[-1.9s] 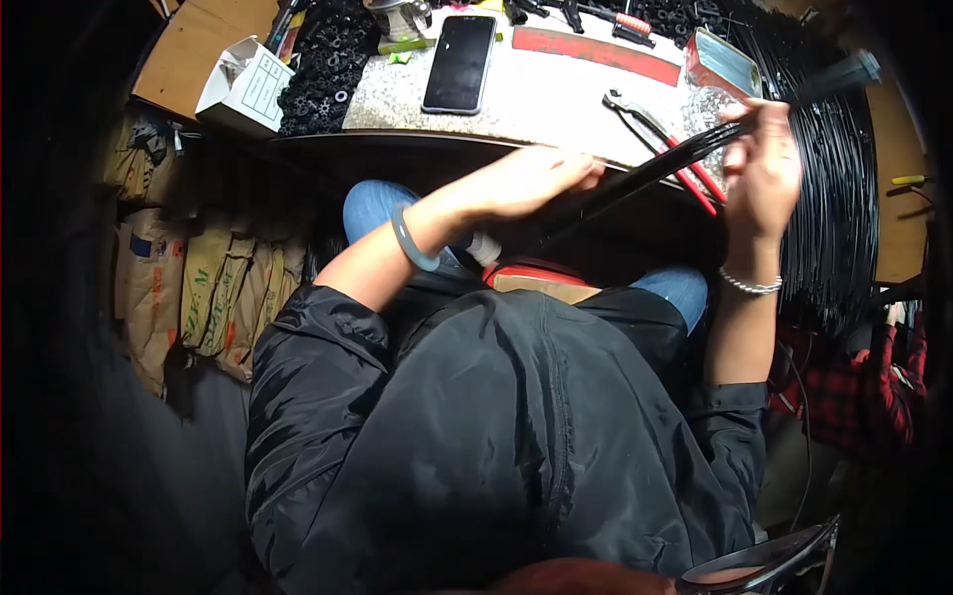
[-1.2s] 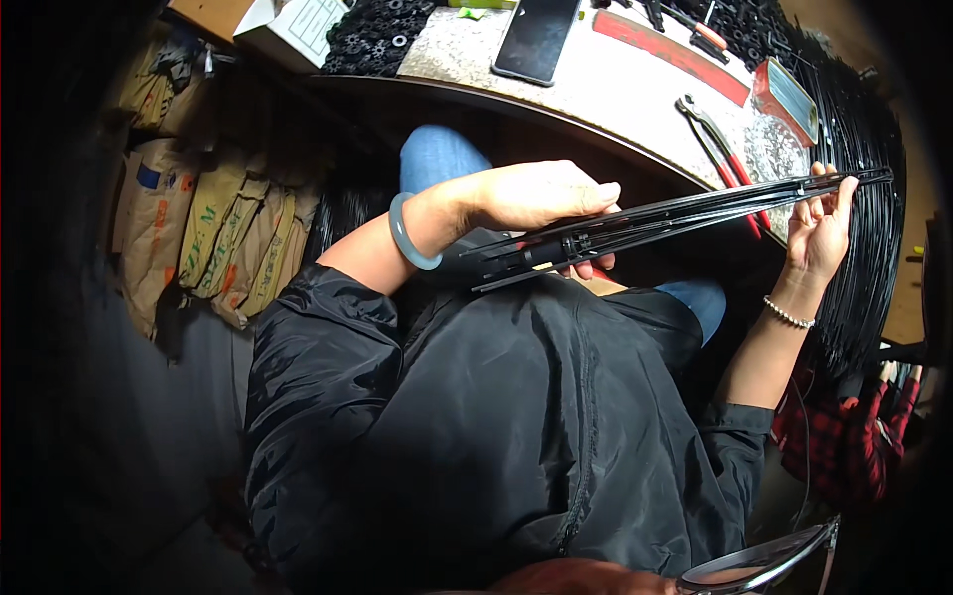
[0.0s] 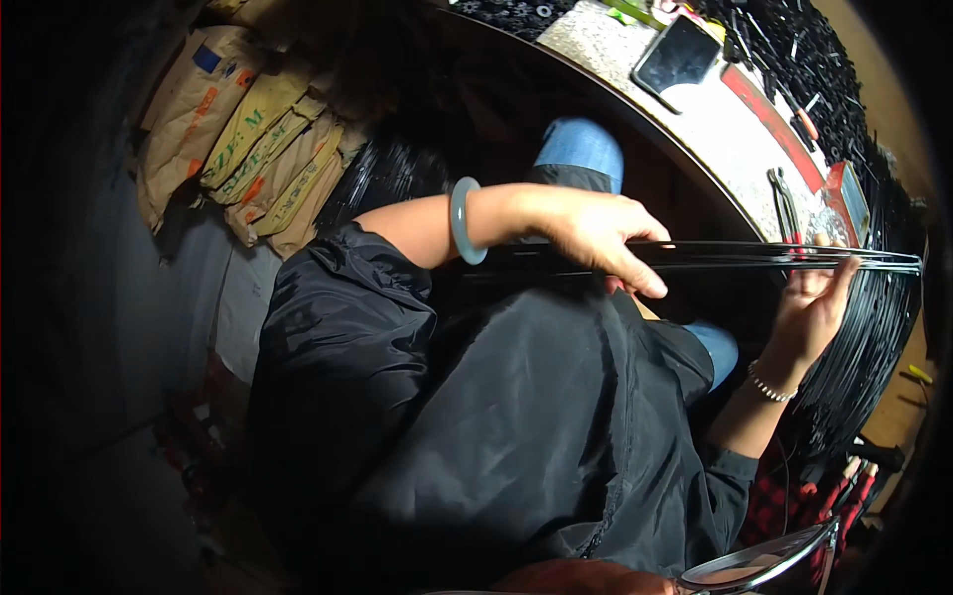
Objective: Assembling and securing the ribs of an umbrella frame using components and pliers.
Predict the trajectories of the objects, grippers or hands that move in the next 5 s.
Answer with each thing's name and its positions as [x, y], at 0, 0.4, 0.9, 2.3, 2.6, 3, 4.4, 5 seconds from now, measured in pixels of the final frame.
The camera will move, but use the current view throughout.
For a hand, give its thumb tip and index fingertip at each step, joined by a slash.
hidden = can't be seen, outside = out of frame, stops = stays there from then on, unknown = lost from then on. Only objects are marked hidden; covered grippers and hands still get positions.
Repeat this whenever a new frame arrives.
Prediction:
assembled black umbrella frame: [700, 256] [508, 221] [434, 226] hidden hidden hidden hidden hidden
bunch of black umbrella ribs: hidden hidden hidden hidden hidden [904, 345] hidden [869, 78]
left hand: [661, 294]/[650, 282] [452, 262]/[445, 246] [427, 282]/[408, 241] [667, 260]/[665, 260] stops
right hand: [856, 265]/[834, 234] [757, 240]/[751, 214] [731, 241]/[724, 223] [872, 339]/[878, 337] [875, 342]/[878, 342] [899, 346]/[895, 357] unknown

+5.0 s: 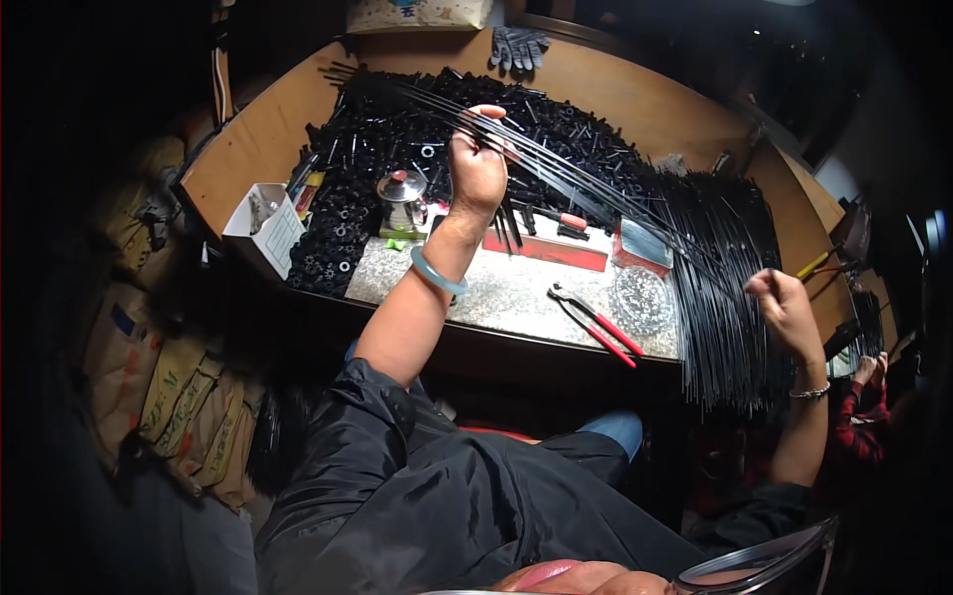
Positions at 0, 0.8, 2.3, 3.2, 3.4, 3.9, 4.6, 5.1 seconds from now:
bunch of black umbrella ribs: [551, 168] [530, 191] [593, 224] [516, 202] [550, 221] [583, 237] [549, 225] [581, 244]
left hand: [496, 133]/[502, 112] [545, 172]/[563, 170] [600, 236]/[605, 222] [538, 230]/[554, 212] [578, 239]/[594, 197] [607, 255]/[616, 227] [568, 250]/[586, 214] [611, 277]/[623, 265]
right hand: [755, 279]/[756, 292] [670, 291]/[689, 293] [638, 184]/[651, 184] [787, 181]/[785, 170] [721, 216]/[720, 192] [636, 292]/[625, 272] [833, 223]/[814, 212] [642, 311]/[617, 316]

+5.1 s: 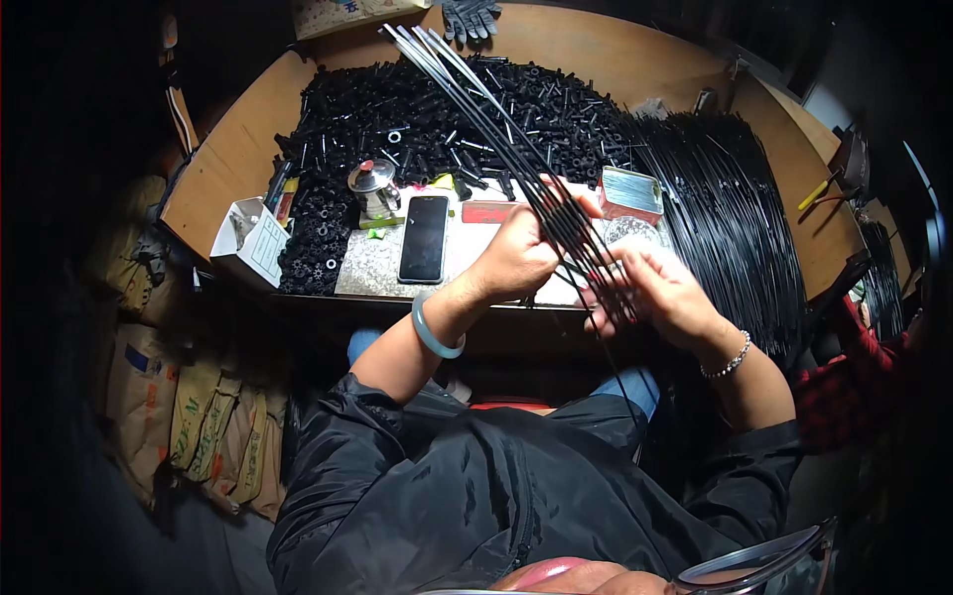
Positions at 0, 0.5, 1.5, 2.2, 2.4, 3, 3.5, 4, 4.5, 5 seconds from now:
bunch of black umbrella ribs: [543, 201] [553, 197] [534, 265] [532, 311] stops
left hand: [583, 231]/[593, 216] [558, 246]/[567, 237] [551, 311]/[559, 304] [527, 315]/[575, 316] [529, 315]/[573, 315] stops
right hand: [619, 263]/[596, 272] [636, 321]/[619, 340] [581, 332]/[590, 313] [636, 262]/[643, 245] [629, 228]/[634, 215] [634, 195]/[638, 193] [563, 198]/[566, 196] [559, 199]/[562, 199] stops

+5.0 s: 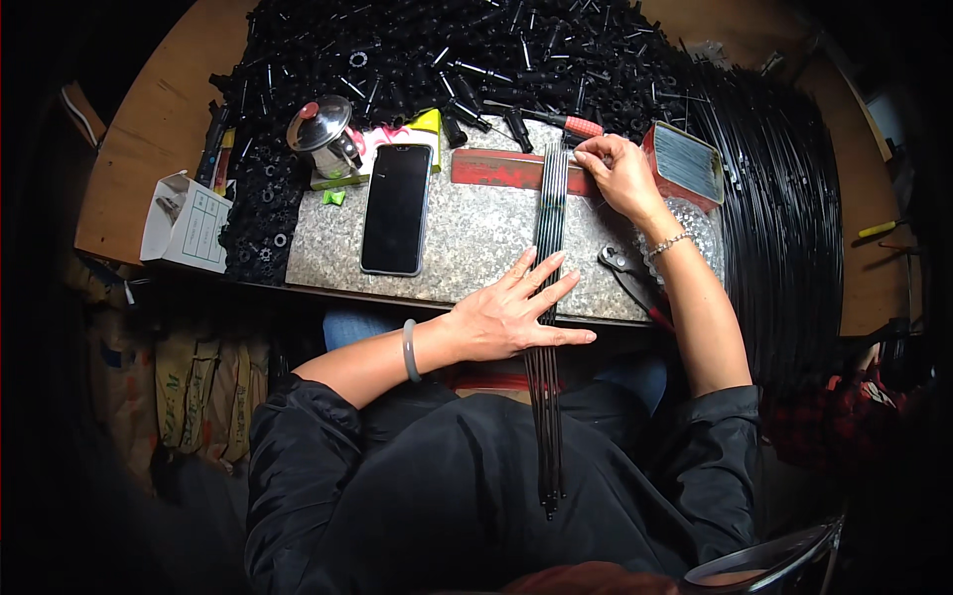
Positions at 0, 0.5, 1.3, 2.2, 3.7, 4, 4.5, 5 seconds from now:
right hand: [582, 155]/[584, 151] [578, 158]/[579, 152] [578, 155]/[569, 149] [689, 159]/[693, 157] [581, 151]/[585, 156] [576, 150]/[578, 154] [576, 150]/[580, 155] [574, 148]/[572, 147]

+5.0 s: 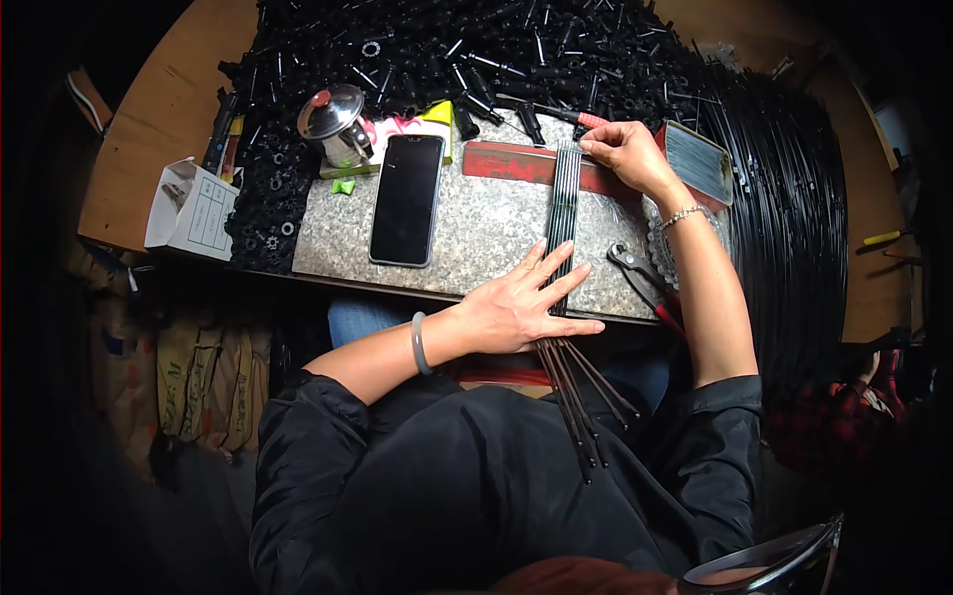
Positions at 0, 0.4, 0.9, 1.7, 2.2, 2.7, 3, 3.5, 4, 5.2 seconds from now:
bunch of black umbrella ribs: [554, 305] [556, 305] [557, 307] [556, 306] [558, 307] [560, 306] [558, 300] [571, 293] [582, 324] [580, 346]
left hand: [551, 332]/[606, 325] [553, 329]/[607, 326] [552, 331]/[606, 327] [554, 330]/[607, 328] [557, 324]/[606, 325] [552, 323]/[610, 326] [553, 323]/[608, 326] [607, 357]/[647, 301] [616, 377]/[659, 327] [610, 373]/[650, 353]
right hand: [585, 145]/[583, 144] [589, 147]/[583, 145] [589, 145]/[580, 140] [586, 145]/[578, 140] [587, 140]/[579, 136] [602, 118]/[603, 104] [696, 168]/[702, 164] [694, 163]/[699, 160] [758, 196]/[756, 191] [685, 396]/[692, 405]

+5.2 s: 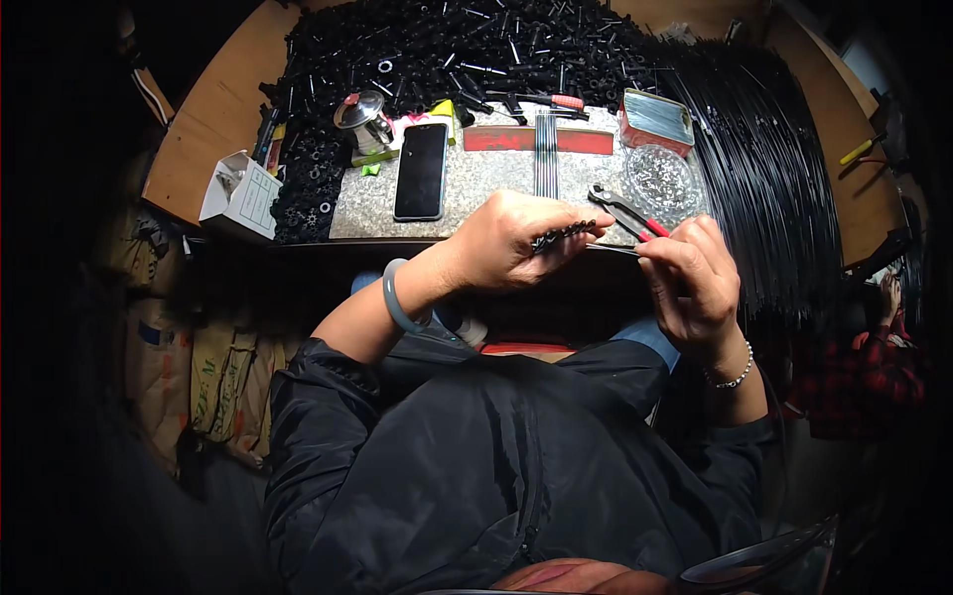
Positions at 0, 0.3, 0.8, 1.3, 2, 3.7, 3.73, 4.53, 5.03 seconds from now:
bunch of black umbrella ribs: [548, 220] [548, 219] [548, 219] [547, 218] [549, 222] [571, 250] [582, 257] [561, 282] [564, 282]
left hand: [579, 243]/[607, 219] [582, 249]/[602, 227] [584, 252]/[599, 232] [583, 248]/[596, 232] [581, 257]/[596, 234] [549, 247]/[577, 183] [561, 248]/[583, 182] [574, 284]/[558, 255] [597, 234]/[618, 154]
right hand: [649, 253]/[650, 247] [663, 249]/[665, 241] [664, 247]/[667, 240] [652, 247]/[658, 241] [628, 243]/[625, 227] [583, 251]/[595, 263] [615, 255]/[620, 269] [545, 300]/[562, 243] [530, 320]/[519, 314]

